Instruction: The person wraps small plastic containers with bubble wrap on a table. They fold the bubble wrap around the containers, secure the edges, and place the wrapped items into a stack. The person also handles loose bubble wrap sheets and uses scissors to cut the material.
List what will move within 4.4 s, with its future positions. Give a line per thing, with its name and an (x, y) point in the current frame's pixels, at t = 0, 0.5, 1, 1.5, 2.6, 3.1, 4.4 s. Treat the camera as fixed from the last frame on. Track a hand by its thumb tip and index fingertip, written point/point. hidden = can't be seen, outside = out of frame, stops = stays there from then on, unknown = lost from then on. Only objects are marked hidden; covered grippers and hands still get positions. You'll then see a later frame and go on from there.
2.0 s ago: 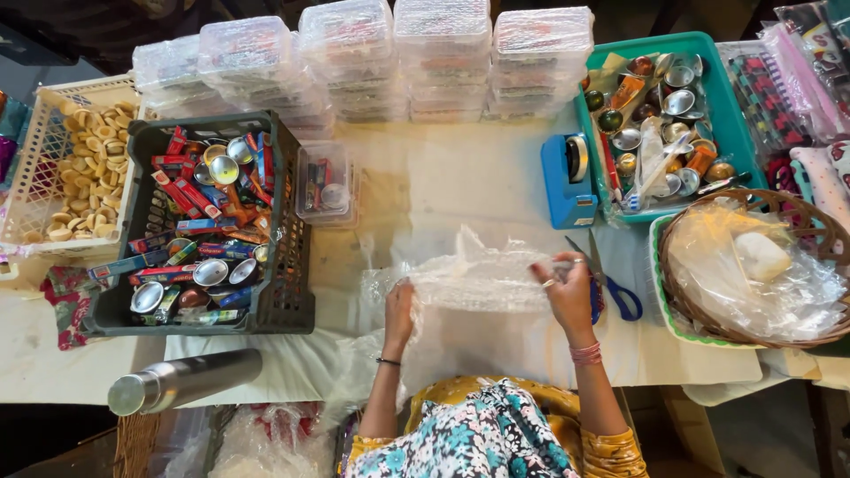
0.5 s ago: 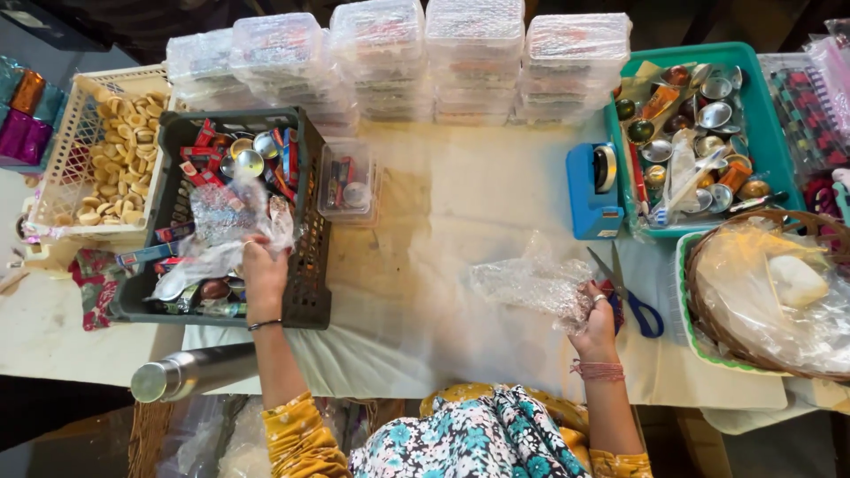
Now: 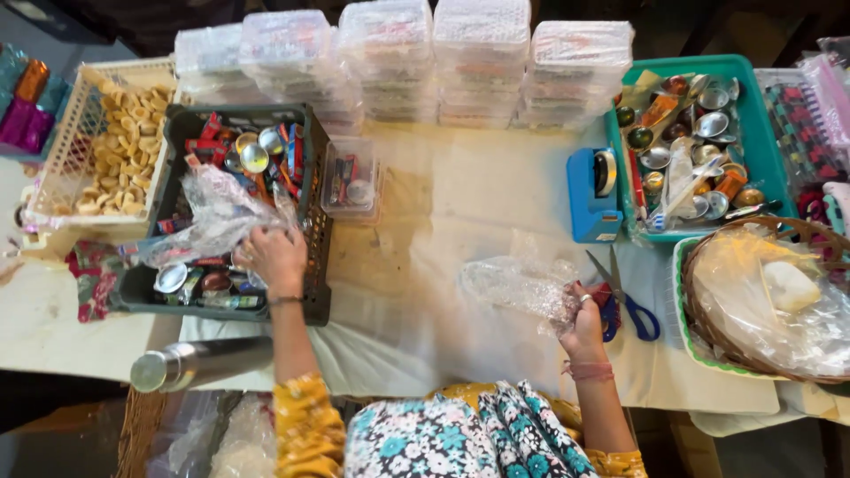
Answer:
bubble wrap sheet: (521, 288) (523, 309) (508, 304) (507, 305) (520, 301) (498, 296) (497, 300)
left hand: (296, 229)/(288, 236) (478, 299)/(449, 292) (446, 281)/(459, 278) (464, 309)/(459, 283) (466, 290)/(468, 283) (435, 269)/(439, 268) (487, 298)/(479, 269)
right hand: (576, 282)/(571, 288) (574, 283)/(561, 283) (571, 290)/(564, 287) (573, 290)/(573, 290) (583, 290)/(582, 288) (562, 289)/(562, 291) (528, 276)/(536, 282)

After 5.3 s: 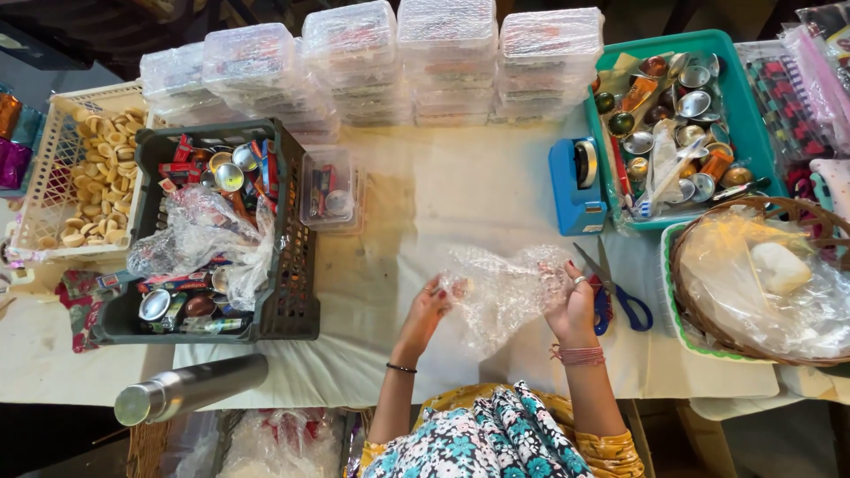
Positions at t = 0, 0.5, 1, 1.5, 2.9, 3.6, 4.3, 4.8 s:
bubble wrap sheet: (502, 289) (446, 272) (456, 270) (460, 261) (437, 295) (467, 296) (483, 274) (473, 266)
left hand: (438, 289)/(441, 271) (453, 293)/(462, 285) (424, 286)/(420, 271) (416, 279)/(409, 267) (454, 308)/(451, 306) (421, 271)/(439, 262) (432, 295)/(436, 284) (406, 281)/(414, 279)
right hand: (571, 263)/(559, 260) (522, 270)/(488, 275) (533, 278)/(535, 268) (549, 285)/(552, 273) (488, 295)/(488, 289) (518, 277)/(516, 277) (514, 285)/(513, 278) (539, 270)/(537, 256)

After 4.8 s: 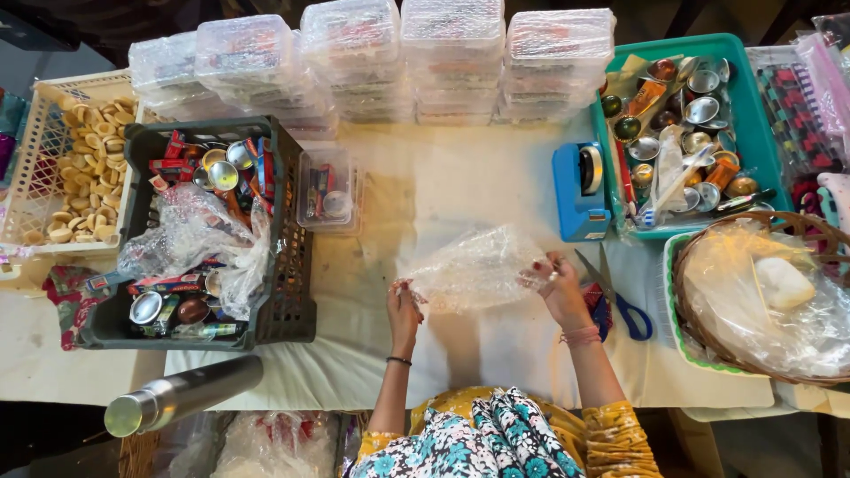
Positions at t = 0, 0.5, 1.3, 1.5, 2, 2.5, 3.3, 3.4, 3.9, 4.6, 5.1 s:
bubble wrap sheet: (473, 271) (463, 290) (487, 308) (480, 305) (489, 307) (476, 294) (470, 309) (467, 306) (473, 308) (461, 294) (460, 282)
left hand: (404, 284)/(412, 282) (416, 325)/(402, 308) (469, 307)/(465, 293) (420, 269)/(423, 254) (478, 308)/(465, 284) (476, 311)/(465, 274) (419, 300)/(402, 297) (415, 296)/(404, 298) (435, 294)/(422, 276) (451, 283)/(430, 248) (449, 281)/(427, 249)
right hand: (540, 276)/(538, 262) (515, 290)/(532, 272) (506, 325)/(501, 310) (504, 318)/(513, 292) (510, 317)/(512, 287) (472, 299)/(473, 273) (480, 297)/(484, 262) (479, 295)/(484, 262) (477, 297)/(483, 264) (478, 290)/(490, 251) (489, 277)/(501, 243)

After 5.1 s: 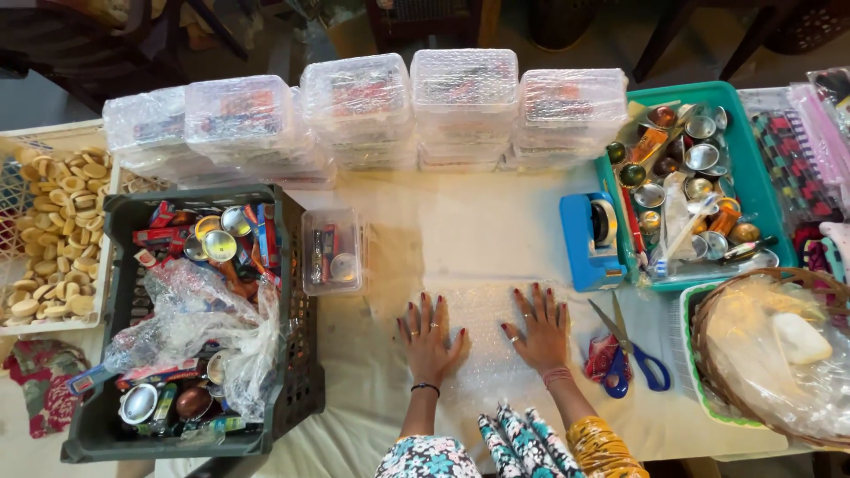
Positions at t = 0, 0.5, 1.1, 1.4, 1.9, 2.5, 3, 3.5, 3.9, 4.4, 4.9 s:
bubble wrap sheet: (485, 343) (500, 350) (487, 347) (484, 325) (478, 307) (482, 320) (482, 320) (482, 320) (477, 313) (470, 313) (470, 316)
small clear plastic container: (332, 252) (332, 252) (332, 252) (332, 252) (332, 252) (419, 284) (468, 308) (475, 316) stops
left hand: (462, 329)/(439, 296) (496, 399)/(471, 339) (469, 331)/(436, 293) (469, 313)/(441, 276) (429, 283)/(385, 266) (411, 314)/(385, 290) (434, 289)/(427, 278) (486, 329)/(478, 301) (488, 328)/(480, 301) (502, 341)/(472, 298) (496, 336)/(474, 300)
right hand: (505, 325)/(517, 289) (513, 319)/(527, 284) (495, 344)/(505, 302) (498, 316)/(507, 282) (500, 314)/(507, 282) (501, 314)/(509, 283) (512, 310)/(509, 283) (512, 308)/(510, 282) (500, 268)/(502, 252) (473, 276)/(478, 267) (470, 277)/(474, 271)

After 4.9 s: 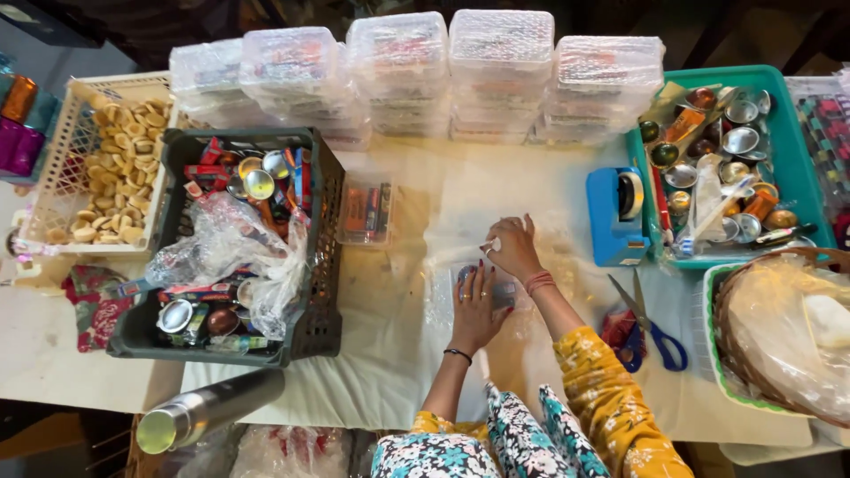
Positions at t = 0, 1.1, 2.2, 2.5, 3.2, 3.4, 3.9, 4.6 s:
bubble wrap sheet: (486, 279) (502, 303) stops
small clear plastic container: (485, 285) (490, 292) (488, 295) (493, 297) (491, 298) (493, 301) (487, 294) (496, 294)
left hand: (510, 308)/(490, 271) (506, 314)/(492, 282) (499, 312)/(498, 291) (493, 310)/(500, 295) (498, 325)/(497, 288) (479, 306)/(481, 283) (485, 320)/(447, 278) (491, 330)/(446, 279)
right hand: (488, 249)/(492, 243) (512, 297)/(518, 274) (510, 336)/(508, 330) (513, 329)/(509, 320) (518, 337)/(519, 327) (512, 332)/(505, 307) (504, 312)/(502, 282) (504, 295)/(518, 273)

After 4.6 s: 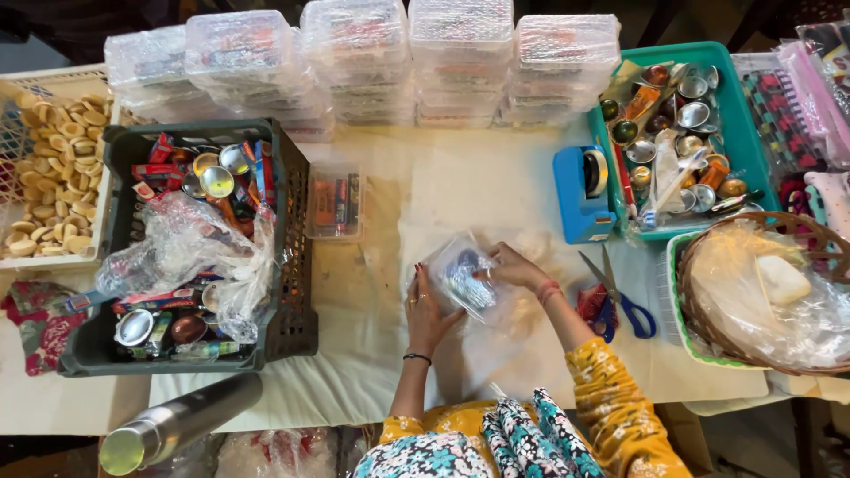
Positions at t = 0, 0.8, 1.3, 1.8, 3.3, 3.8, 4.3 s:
bubble wrap sheet: (475, 289) (463, 282) (446, 267) (450, 278) (456, 270) (455, 267) (454, 260)
small clear plastic container: (467, 278) (483, 251) (483, 239) (459, 264) (462, 265) (462, 270) (460, 274)
left hand: (465, 313)/(417, 266) (479, 313)/(448, 270) (491, 308)/(463, 266) (491, 348)/(480, 305) (432, 251)/(428, 254) (448, 310)/(430, 251) (435, 288)/(432, 258)
right hand: (476, 277)/(488, 256) (494, 251)/(508, 228) (501, 247)/(507, 216) (466, 259)/(455, 240) (493, 265)/(493, 259) (489, 270)/(491, 266) (490, 279)/(493, 274)

